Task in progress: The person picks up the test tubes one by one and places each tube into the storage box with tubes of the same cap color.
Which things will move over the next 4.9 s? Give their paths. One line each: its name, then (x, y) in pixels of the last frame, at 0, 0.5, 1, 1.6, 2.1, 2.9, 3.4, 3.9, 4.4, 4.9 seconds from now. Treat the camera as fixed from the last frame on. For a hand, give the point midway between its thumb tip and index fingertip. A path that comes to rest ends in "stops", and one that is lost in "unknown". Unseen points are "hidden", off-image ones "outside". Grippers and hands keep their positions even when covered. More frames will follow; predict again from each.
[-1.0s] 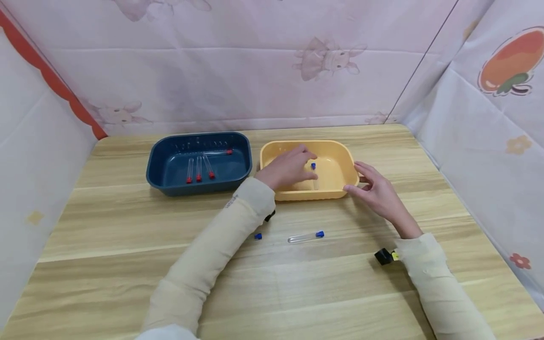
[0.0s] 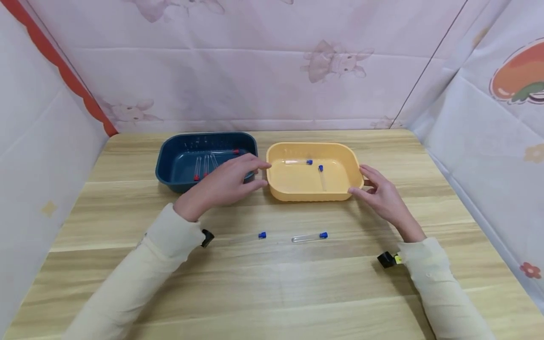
left hand: (266, 176) (255, 200) (250, 218) (250, 231) (249, 234) (253, 232) (253, 227) (256, 228) (253, 233) (252, 235)

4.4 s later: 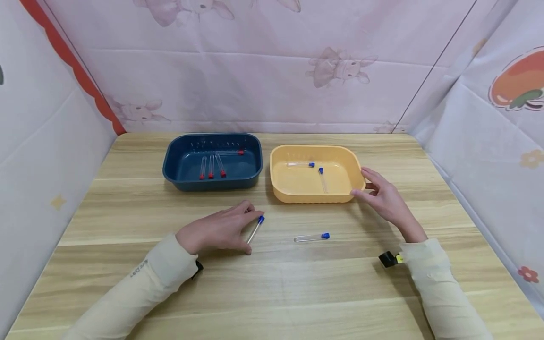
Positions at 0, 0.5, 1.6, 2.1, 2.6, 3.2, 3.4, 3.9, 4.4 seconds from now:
clear test tube with blue cap: (255, 230) (256, 232) (274, 220) (289, 201) (301, 182) (308, 174) (308, 173) (312, 174) (313, 176)
left hand: (256, 232) (256, 234) (274, 220) (289, 202) (300, 185) (307, 176) (309, 176) stops

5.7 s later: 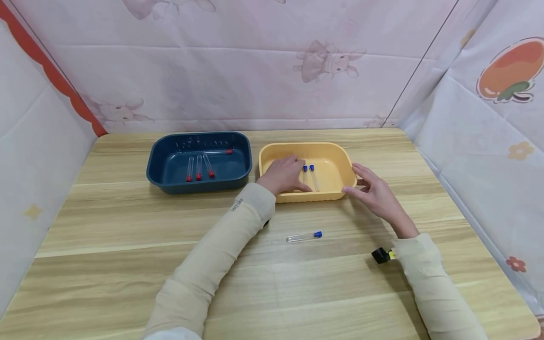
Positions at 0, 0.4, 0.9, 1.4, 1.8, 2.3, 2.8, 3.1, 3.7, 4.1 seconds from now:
left hand: (304, 178) (306, 167) (303, 168) (301, 185) (304, 204) (304, 221) (303, 232) stops

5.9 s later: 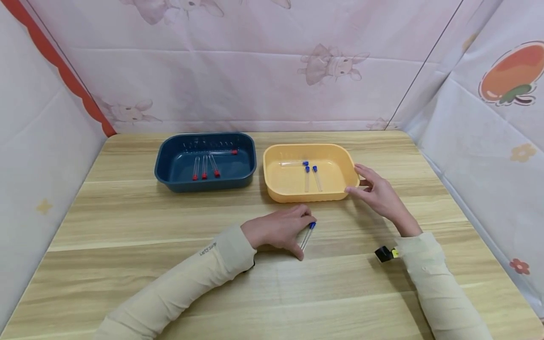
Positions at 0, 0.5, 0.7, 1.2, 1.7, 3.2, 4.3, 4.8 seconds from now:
clear test tube with blue cap: (308, 236) (309, 237) (310, 234) (307, 210) (302, 184) (301, 170) (300, 173) (300, 175)
left hand: (307, 238) (308, 239) (310, 236) (308, 211) (302, 185) (301, 174) stops

